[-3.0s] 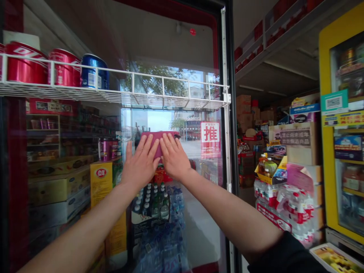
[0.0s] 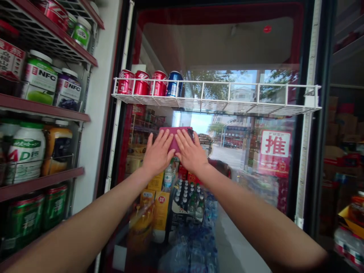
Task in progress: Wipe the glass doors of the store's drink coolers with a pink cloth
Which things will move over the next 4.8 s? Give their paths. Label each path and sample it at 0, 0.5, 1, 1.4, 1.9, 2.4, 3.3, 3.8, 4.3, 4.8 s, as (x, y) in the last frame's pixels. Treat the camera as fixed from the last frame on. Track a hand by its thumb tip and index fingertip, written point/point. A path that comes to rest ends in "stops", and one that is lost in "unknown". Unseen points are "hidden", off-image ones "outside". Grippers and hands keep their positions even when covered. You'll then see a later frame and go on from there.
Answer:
pink cloth: (175, 139) (192, 142) (158, 137) (136, 134) (131, 137) (128, 156) (125, 180) (123, 201) (140, 163) (149, 160)
left hand: (174, 150)/(173, 135) (189, 155)/(191, 138) (154, 148)/(156, 132) (133, 145)/(134, 130) (126, 149)/(128, 134) (121, 171)/(124, 155) (116, 197)/(122, 181) (113, 219)/(120, 203) (137, 175)/(138, 157) (147, 175)/(148, 157)
right hand: (177, 152)/(174, 135) (190, 157)/(191, 140) (156, 151)/(155, 134) (133, 148)/(133, 131) (128, 151)/(126, 135) (125, 173)/(123, 157) (120, 199)/(118, 183) (119, 222)/(116, 206) (138, 176)/(138, 159) (149, 174)/(146, 157)

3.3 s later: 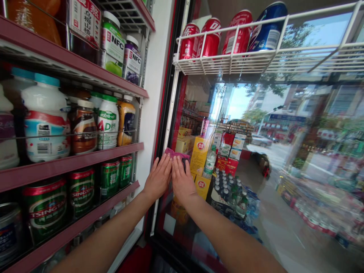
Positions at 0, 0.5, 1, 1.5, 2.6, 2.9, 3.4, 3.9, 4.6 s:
pink cloth: (176, 159) (173, 178) (194, 144) (204, 143) (239, 125) (234, 157) (232, 201) (298, 118) (267, 194)
left hand: (168, 173)/(173, 159) (167, 192)/(171, 178) (191, 157)/(192, 138) (200, 158)/(202, 139) (235, 140)/(238, 117) (229, 171)/(233, 151) (233, 214)/(233, 196) (291, 139)/(300, 110) (265, 211)/(268, 190)
right hand: (172, 176)/(171, 161) (171, 195)/(168, 180) (193, 158)/(193, 140) (204, 158)/(203, 139) (239, 142)/(242, 118) (234, 175)/(239, 153) (237, 220)/(235, 199) (295, 140)/(304, 111) (275, 217)/(274, 195)

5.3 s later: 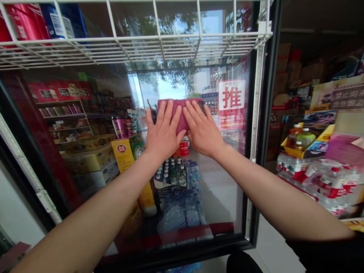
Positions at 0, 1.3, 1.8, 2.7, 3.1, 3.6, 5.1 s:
pink cloth: (180, 114) (209, 132) (223, 105) (227, 131) (230, 87) (232, 97) (231, 156)
left hand: (185, 131)/(181, 107) (209, 147)/(211, 128) (224, 122)/(227, 102) (226, 145)/(229, 129) (233, 102)/(235, 82) (235, 115)/(241, 93) (231, 171)/(237, 157)
right hand: (188, 130)/(182, 108) (213, 144)/(211, 126) (226, 115)/(226, 96) (229, 142)/(228, 126) (235, 98)/(232, 79) (238, 105)/(236, 91) (234, 166)/(233, 152)

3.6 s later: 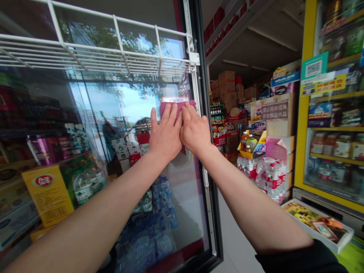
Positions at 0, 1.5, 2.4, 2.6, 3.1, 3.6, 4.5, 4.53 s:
pink cloth: (177, 113) (188, 171) (172, 188) (156, 193) (137, 192) (178, 156) (190, 186) (190, 186)
left hand: (182, 130)/(185, 109) (189, 188)/(193, 171) (171, 205)/(173, 188) (153, 214)/(155, 195) (140, 211)/(140, 190) (178, 173)/(182, 154) (190, 203)/(196, 186) (190, 204)/(196, 187)
right hand: (184, 120)/(182, 107) (192, 182)/(190, 167) (179, 201)/(174, 183) (162, 209)/(155, 191) (145, 206)/(139, 187) (184, 170)/(184, 149) (192, 198)/(196, 181) (192, 199)/(196, 182)

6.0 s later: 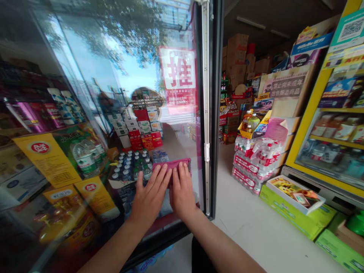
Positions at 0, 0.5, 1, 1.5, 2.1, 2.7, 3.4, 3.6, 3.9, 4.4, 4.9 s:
pink cloth: (172, 171) (170, 152) (79, 183) (103, 170) (106, 160) outside outside outside (63, 242) (22, 246) (112, 199)
left hand: (165, 186)/(172, 170) (165, 170)/(168, 153) (83, 202)/(73, 183) (102, 191)/(97, 170) (101, 184)/(101, 160) outside outside outside outside outside outside
right hand: (175, 183)/(173, 167) (171, 165)/(169, 148) (84, 200)/(65, 181) (111, 183)/(96, 166) (109, 176)/(91, 158) outside outside outside (80, 249)/(34, 266) outside (105, 216)/(86, 208)

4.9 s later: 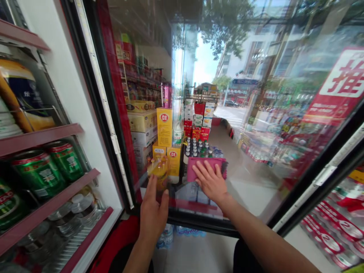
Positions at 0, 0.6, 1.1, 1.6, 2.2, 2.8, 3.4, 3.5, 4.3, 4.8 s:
pink cloth: (206, 169) (162, 151) (241, 146) (264, 117) (299, 111) (229, 105) (325, 75) (299, 69) (356, 61) (282, 52)
left hand: (166, 190)/(156, 174) (169, 173)/(154, 153) (199, 166)/(188, 145) (208, 160)/(198, 137) (224, 154)/(219, 128) (239, 139)/(239, 109) (242, 132)/(246, 99) (244, 130)/(250, 95) (250, 131)/(256, 96) (212, 130)/(207, 99)
right hand: (198, 178)/(192, 166) (157, 162)/(148, 151) (224, 155)/(228, 138) (241, 121)/(261, 100) (270, 119)/(285, 96) (218, 124)/(213, 104) (294, 82)/(327, 49) (267, 81)/(291, 46) (318, 76)/(351, 36) (254, 66)/(273, 27)

